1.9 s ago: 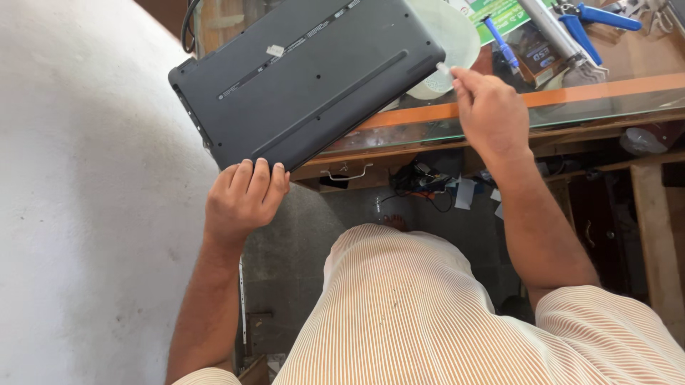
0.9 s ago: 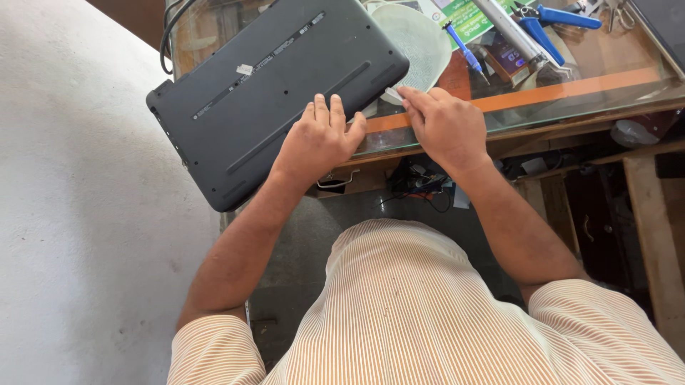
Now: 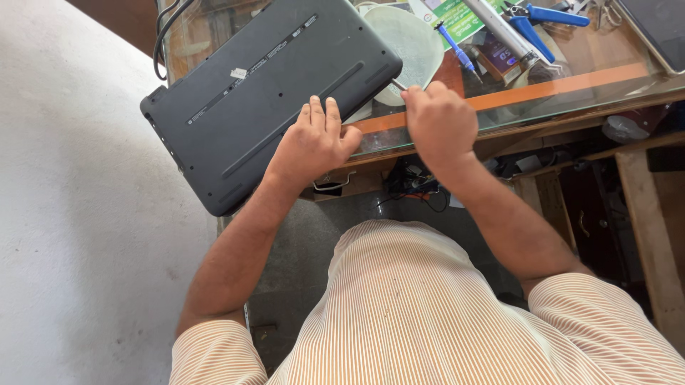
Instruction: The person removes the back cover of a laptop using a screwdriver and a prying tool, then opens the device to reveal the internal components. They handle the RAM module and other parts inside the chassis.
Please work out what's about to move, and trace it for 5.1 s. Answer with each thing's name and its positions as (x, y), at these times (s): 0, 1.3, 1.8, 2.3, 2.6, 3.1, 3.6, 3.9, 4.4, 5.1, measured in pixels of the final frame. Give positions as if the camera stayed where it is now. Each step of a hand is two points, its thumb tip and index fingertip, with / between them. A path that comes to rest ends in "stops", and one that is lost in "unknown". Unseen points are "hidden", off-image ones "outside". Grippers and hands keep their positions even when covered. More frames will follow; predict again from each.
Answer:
black laptop: (271, 98) (267, 93) (264, 101) (278, 135) (254, 101) (261, 114) (306, 131) (310, 139) (314, 149) (317, 140)
black laptop back cover: (271, 95) (266, 91) (262, 99) (273, 135) (248, 100) (252, 114) (294, 135) (297, 145) (300, 156) (308, 145)
flat metal prying tool: (398, 84) (387, 33) (408, 55) (408, 55) (408, 55) (365, 47) (379, 83) (387, 103) (372, 183) (395, 127)
left hand: (344, 122)/(333, 128) (265, 165)/(256, 166) (197, 195)/(182, 179) (147, 129)/(147, 123) (86, 4)/(113, 19) (222, 199)/(221, 180) (247, 196)/(259, 182) (242, 183)/(254, 188) (238, 175)/(235, 159) (247, 180)/(241, 165)
right hand: (401, 91)/(413, 96) (388, 26)/(391, 10) (313, 36)/(341, 4) (366, 180)/(401, 143) (337, 196)/(352, 163) (367, 41)/(372, 34) unknown

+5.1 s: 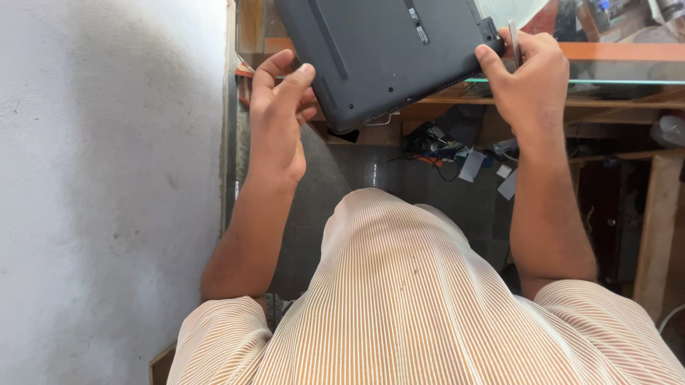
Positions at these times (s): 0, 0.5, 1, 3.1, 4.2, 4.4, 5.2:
black laptop: (387, 48) (379, 33) (398, 21) (398, 21) (394, 23) outside (378, 25)
black laptop back cover: (387, 46) (386, 26) (408, 19) hidden hidden hidden hidden
flat metal prying tool: (515, 45) (541, 32) (555, 70) hidden outside stops
left hand: (302, 73)/(289, 54) (310, 45)/(315, 29) (328, 51)/(327, 24) (372, 38)/(392, 30) unknown
right hand: (482, 50)/(502, 29) (491, 36)/(517, 6) (527, 57)/(523, 49) outside (454, 98)/(513, 79) (441, 116)/(499, 85) (461, 96)/(522, 40)

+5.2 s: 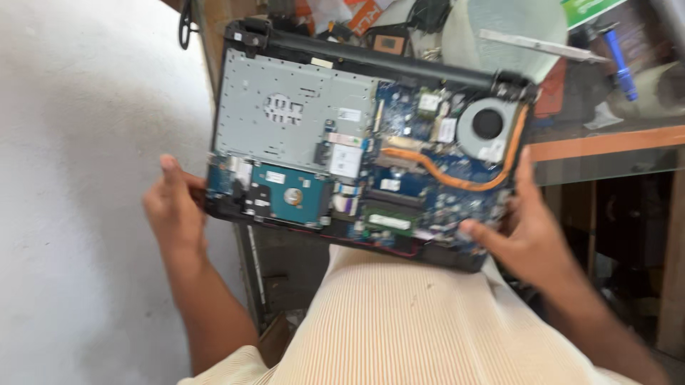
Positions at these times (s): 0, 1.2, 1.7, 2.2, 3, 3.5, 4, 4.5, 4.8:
black laptop: (369, 148) (408, 90) (404, 110) stops
flat metal prying tool: (538, 46) outside outside outside hidden hidden hidden hidden hidden
left hand: (158, 160)/(202, 189) (235, 183)/(251, 166) (255, 181)/(257, 172) (258, 144)/(262, 135) (253, 167)/(265, 151) (253, 173)/(266, 168) (266, 165)/(268, 173) (266, 164)/(272, 170) (246, 171)/(267, 168)
right hand: (468, 222)/(527, 148) (566, 39)/(577, 20) (567, 37)/(576, 14) (595, 29)/outside (418, 168)/(434, 158) (411, 198)/(433, 205) (404, 202)/(416, 218) (364, 212)/(372, 178) (368, 205)/(385, 182)

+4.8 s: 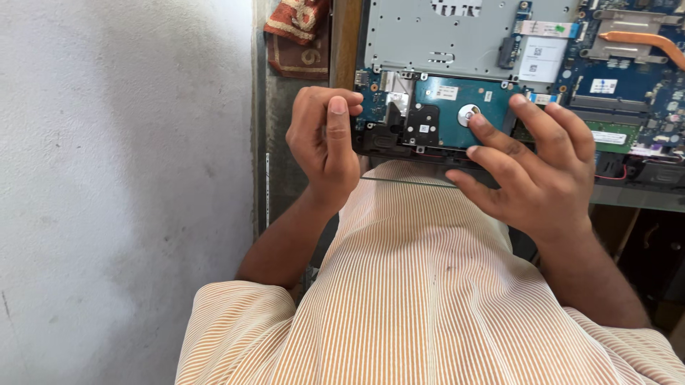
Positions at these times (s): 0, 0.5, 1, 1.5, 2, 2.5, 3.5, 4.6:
left hand: (337, 100)/(357, 102) (337, 91)/(343, 71) (338, 92)/(348, 79) (328, 92)/(333, 74) (340, 88)/(322, 59) (339, 90)/(336, 64) (328, 102)/(316, 76) (311, 96)/(284, 62)
right hand: (451, 172)/(482, 150) (462, 173)/(488, 166) (459, 178)/(483, 176) (456, 176)/(479, 177) (464, 171)/(487, 174) (476, 160)/(498, 164) (453, 163)/(470, 171) unknown

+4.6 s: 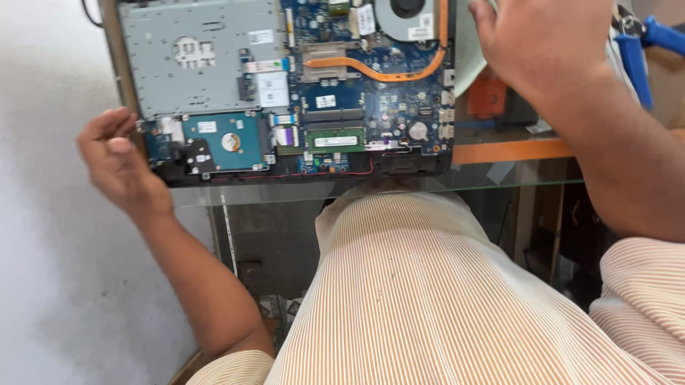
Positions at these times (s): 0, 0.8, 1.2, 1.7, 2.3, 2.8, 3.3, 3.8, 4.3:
left hand: (112, 144)/(109, 119) (167, 155)/(151, 141) (187, 141)/(159, 129) (179, 144)/(174, 129) (333, 181)/(320, 146) (342, 180)/(317, 148) (342, 179)/(315, 153) (319, 157)/(327, 143) (321, 155)/(325, 140)

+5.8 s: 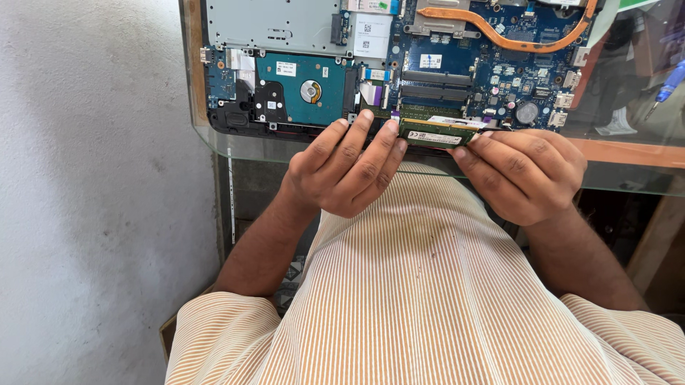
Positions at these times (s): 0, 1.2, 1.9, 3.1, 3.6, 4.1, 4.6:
green RAM module: (435, 135) (429, 149) (430, 161) (431, 117) stops
left hand: (397, 149)/(400, 139) (391, 176)/(394, 158) (387, 180)/(392, 167) (396, 137)/(401, 124) (397, 132)/(400, 116) stops
right hand: (459, 149)/(457, 150) (439, 153)/(446, 145) (450, 165)/(465, 165) (456, 131)/(456, 129) (457, 124)/(455, 124) (459, 128)/(455, 125) (456, 130)/(455, 126)

